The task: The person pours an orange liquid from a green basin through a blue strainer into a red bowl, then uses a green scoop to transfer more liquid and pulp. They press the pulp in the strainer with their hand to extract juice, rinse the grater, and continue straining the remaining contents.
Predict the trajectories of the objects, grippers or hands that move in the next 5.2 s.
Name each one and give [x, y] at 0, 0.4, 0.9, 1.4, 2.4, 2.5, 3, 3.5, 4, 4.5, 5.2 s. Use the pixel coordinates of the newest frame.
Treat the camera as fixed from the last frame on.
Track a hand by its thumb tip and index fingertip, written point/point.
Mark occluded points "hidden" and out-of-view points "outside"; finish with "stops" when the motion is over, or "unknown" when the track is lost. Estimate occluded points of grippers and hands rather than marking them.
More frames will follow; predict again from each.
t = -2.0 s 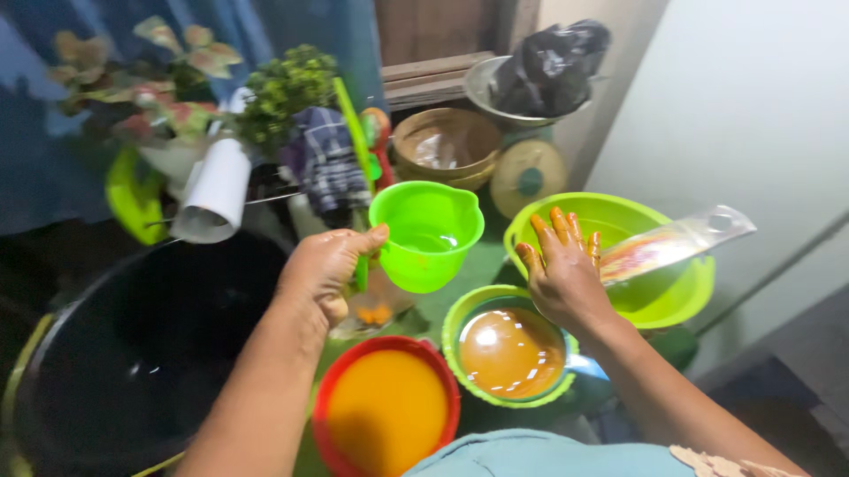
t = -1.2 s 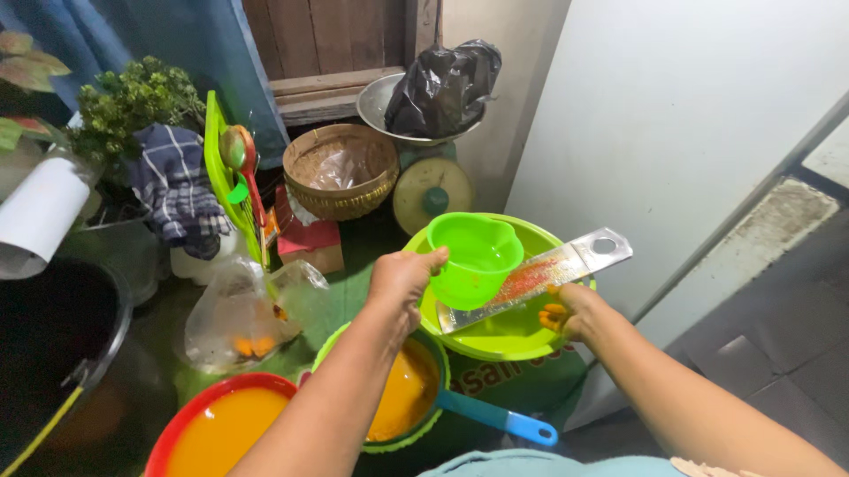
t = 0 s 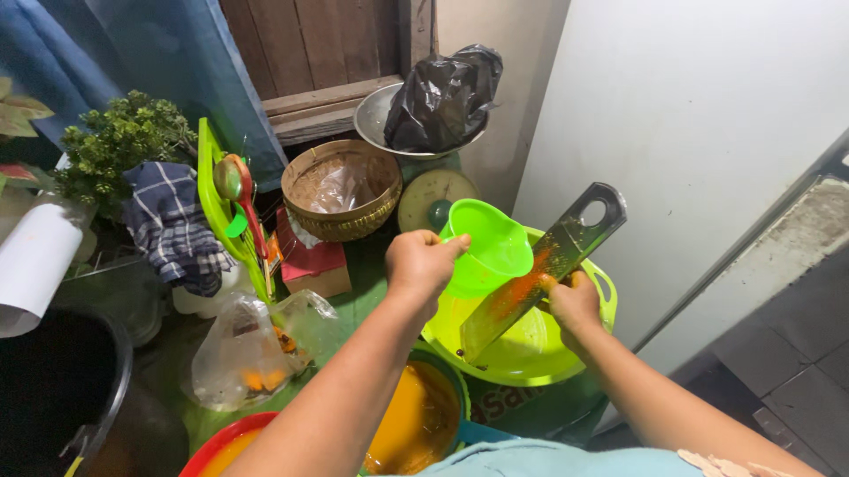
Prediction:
green plastic scoop: [486, 248] [494, 232] [499, 208] [505, 196] [483, 200] [470, 208] [458, 216] [483, 199] [473, 194] [475, 209] [495, 179]
flat metal grater: [540, 273] [531, 272] [525, 267] [524, 268] [523, 264] [522, 265] [520, 267] [513, 264] [512, 266] [516, 264] [525, 256]
left hand: [467, 239]/[451, 258] [487, 222]/[463, 234] [497, 198]/[473, 210] [508, 191]/[482, 198] [474, 188]/[454, 209] [459, 195]/[439, 216] [449, 210]/[427, 225] [487, 200]/[459, 204] [484, 196]/[459, 203] [464, 194]/[442, 216] [492, 178]/[468, 175]
right hand: [541, 275]/[546, 268] [536, 264]/[536, 260] [529, 260]/[525, 255] [528, 258]/[524, 255] [528, 252]/[524, 252] [531, 252]/[527, 249] [534, 245]/[533, 243] [524, 240]/[519, 241] [522, 240]/[518, 243] [521, 235]/[518, 234] [533, 231]/[535, 217]

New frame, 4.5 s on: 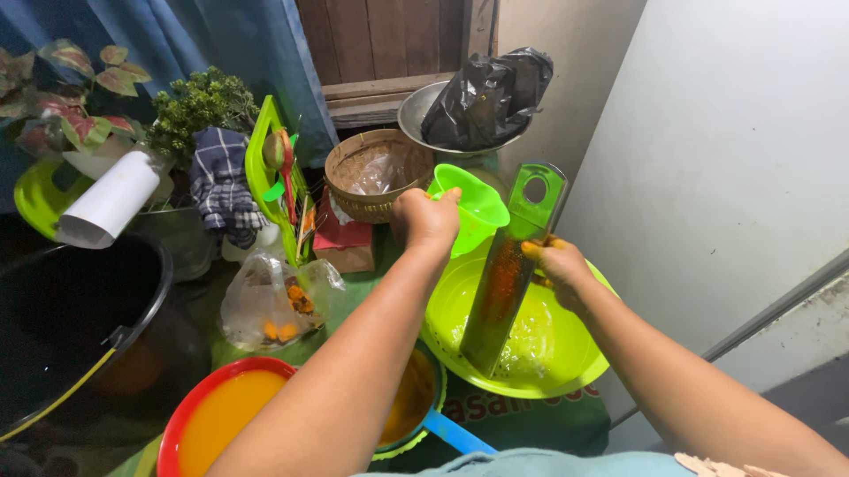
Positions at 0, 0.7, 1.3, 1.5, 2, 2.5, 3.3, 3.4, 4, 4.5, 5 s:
green plastic scoop: [468, 208] [483, 180] [508, 176] [510, 179] [494, 179] [460, 172] [546, 206] [538, 204] [457, 207] [464, 219] [469, 218]
flat metal grater: [511, 270] [513, 262] [512, 265] [514, 268] [514, 265] [525, 264] [538, 290] [536, 289] [555, 251] [567, 240] [567, 238]
left hand: [459, 193]/[436, 210] [479, 179]/[458, 173] [515, 185]/[494, 172] [517, 187]/[498, 176] [503, 188]/[483, 178] [463, 177]/[445, 171] [544, 226]/[535, 212] [532, 226]/[527, 214] [468, 229]/[457, 212] [473, 248]/[463, 231] [477, 251]/[468, 238]
right hand: [523, 244]/[522, 242] [528, 240]/[535, 227] [530, 235]/[529, 225] [532, 232]/[531, 223] [530, 236]/[529, 232] [559, 253]/[548, 241] [559, 293]/[542, 287] [560, 291]/[542, 285] [587, 221]/[584, 215] [599, 207]/[596, 203] [597, 205]/[594, 202]

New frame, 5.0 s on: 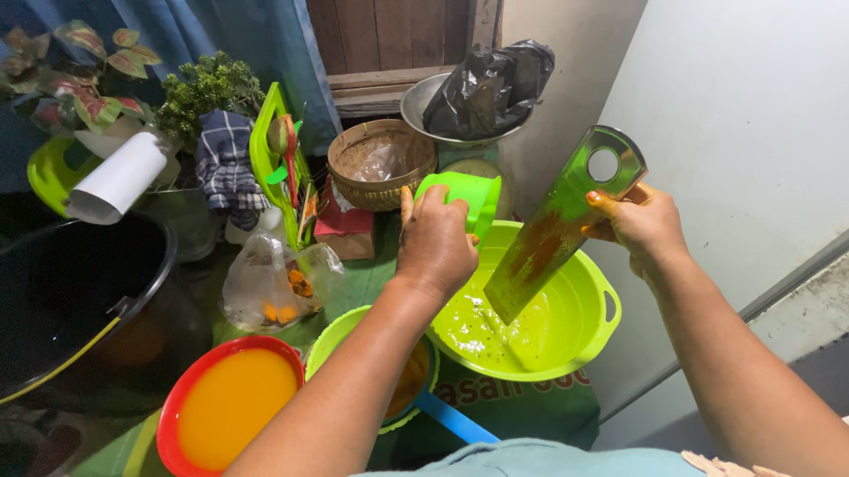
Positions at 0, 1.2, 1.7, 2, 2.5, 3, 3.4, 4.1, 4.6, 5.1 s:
green plastic scoop: [464, 203] [459, 205] [462, 206] [465, 207] [465, 208] [446, 213] [364, 185] outside outside outside
flat metal grater: [561, 227] [554, 221] [556, 224] [556, 224] [557, 232] [592, 236] [519, 235] [159, 238] [68, 261] [40, 271]
left hand: [471, 236]/[463, 223] [467, 238]/[460, 223] [471, 239]/[462, 225] [471, 239]/[463, 226] [473, 241]/[465, 226] [443, 226]/[418, 214] [340, 196]/[332, 203] outside outside outside
right hand: [592, 195]/[589, 192] [585, 192]/[584, 189] [586, 195]/[583, 192] [586, 195]/[583, 192] [586, 198]/[583, 196] [656, 210]/[652, 212] [611, 228]/[597, 235] [293, 208]/[286, 206] [185, 234]/[177, 235] [175, 246]/[155, 257]

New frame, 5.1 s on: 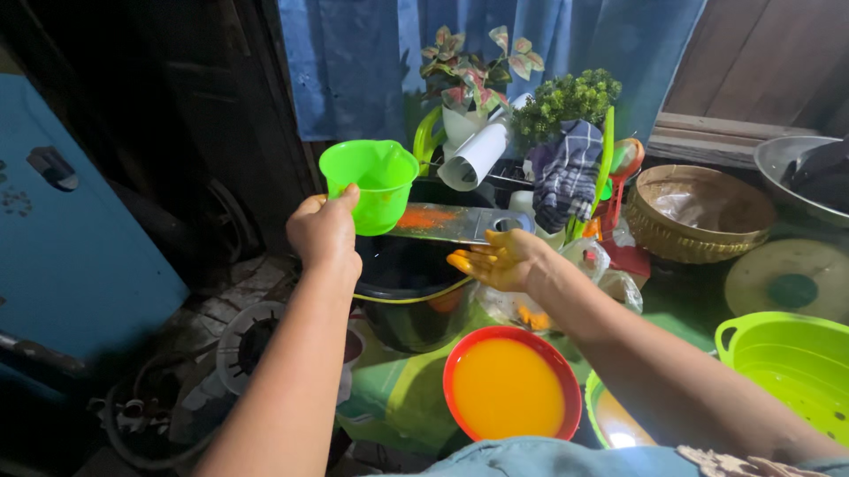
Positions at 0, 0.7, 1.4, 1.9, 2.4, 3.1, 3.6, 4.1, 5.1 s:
green plastic scoop: [369, 184] [381, 201] [414, 261] [422, 282] [415, 283] [436, 222] [647, 236] [839, 315] outside
flat metal grater: [424, 221] [427, 228] [406, 212] [396, 213] stops
left hand: [352, 184]/[351, 196] [353, 204]/[351, 208] [400, 256]/[388, 251] [412, 292]/[410, 282] [400, 267]/[396, 268] [396, 202]/[400, 198] [606, 209]/[602, 208] [812, 308]/[785, 308] outside
right hand: [492, 234]/[472, 237] [506, 259]/[519, 234] [496, 229]/[509, 212] [581, 226]/[590, 219] [599, 235]/[596, 231] [615, 243]/[613, 234] [812, 321]/[806, 322] outside [807, 376]/[783, 362]

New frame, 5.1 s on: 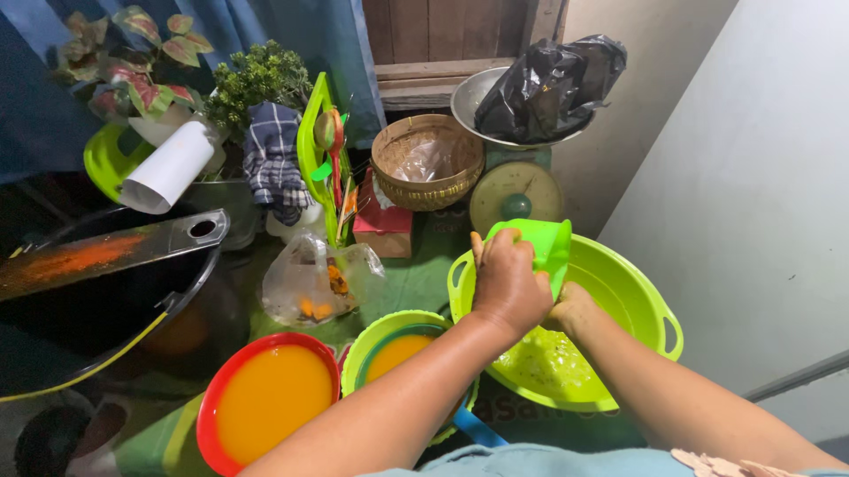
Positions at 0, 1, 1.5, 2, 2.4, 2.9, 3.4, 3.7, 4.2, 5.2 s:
green plastic scoop: [535, 254] [567, 250] [498, 265] [430, 300] [369, 313] [305, 319] [309, 297] [324, 268] [230, 265] [160, 339]
clear plastic bag of turmeric: [320, 281] [320, 281] [320, 281] [320, 281] [320, 281] [320, 281] [320, 281] [320, 281] [320, 281] [301, 302]
left hand: [540, 274]/[530, 259] [554, 306]/[559, 290] [492, 280]/[473, 272] [404, 305]/[400, 314] [344, 316]/[340, 335] [282, 328]/[275, 349] [295, 299]/[295, 307] [303, 271]/[306, 280] [204, 279]/[206, 288] [139, 303]/[152, 304]
right hand: [539, 272]/[523, 267] [534, 277]/[529, 273] [544, 321]/[537, 309] [535, 318]/[529, 302] [511, 318]/[509, 302] [484, 308]/[480, 294] [438, 263]/[437, 264] [416, 267]/[421, 267] [340, 258]/[339, 251] [325, 308]/[329, 306]

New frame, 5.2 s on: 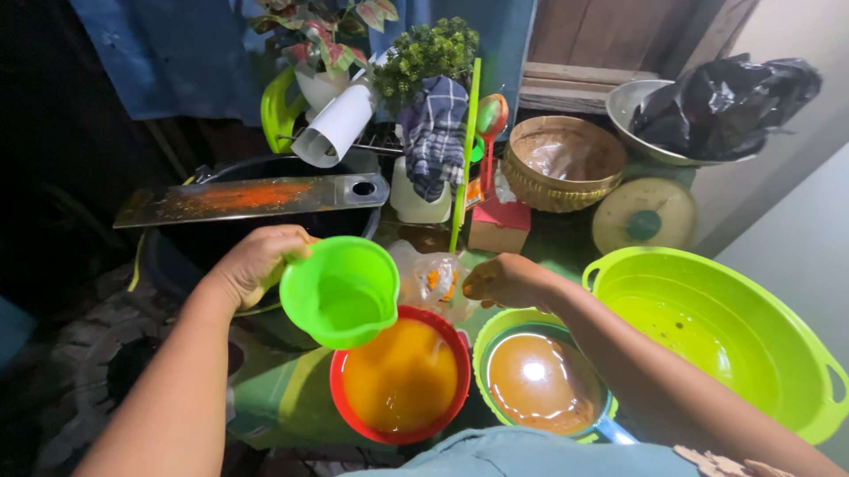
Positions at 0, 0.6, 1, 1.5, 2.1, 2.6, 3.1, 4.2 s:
green plastic scoop: [340, 290] [345, 334] [334, 340] stops
lime green basin with handles: [710, 342] [710, 342] [710, 342] [706, 339] [722, 346] [825, 354] [817, 339] [780, 304]
left hand: [305, 251]/[313, 255] [327, 289]/[331, 271] [414, 250]/[411, 232] [645, 372]/[618, 394] [659, 395]/[667, 387] [689, 424]/[688, 401] [688, 419]/[689, 391] [685, 390]/[679, 363]
right hand: [469, 291]/[465, 290] [533, 302]/[528, 298] [651, 356]/[645, 349] [676, 425]/[677, 418] [717, 389]/[709, 383] [660, 311]/[650, 301] [631, 376]/[628, 368] [727, 357]/[726, 347]

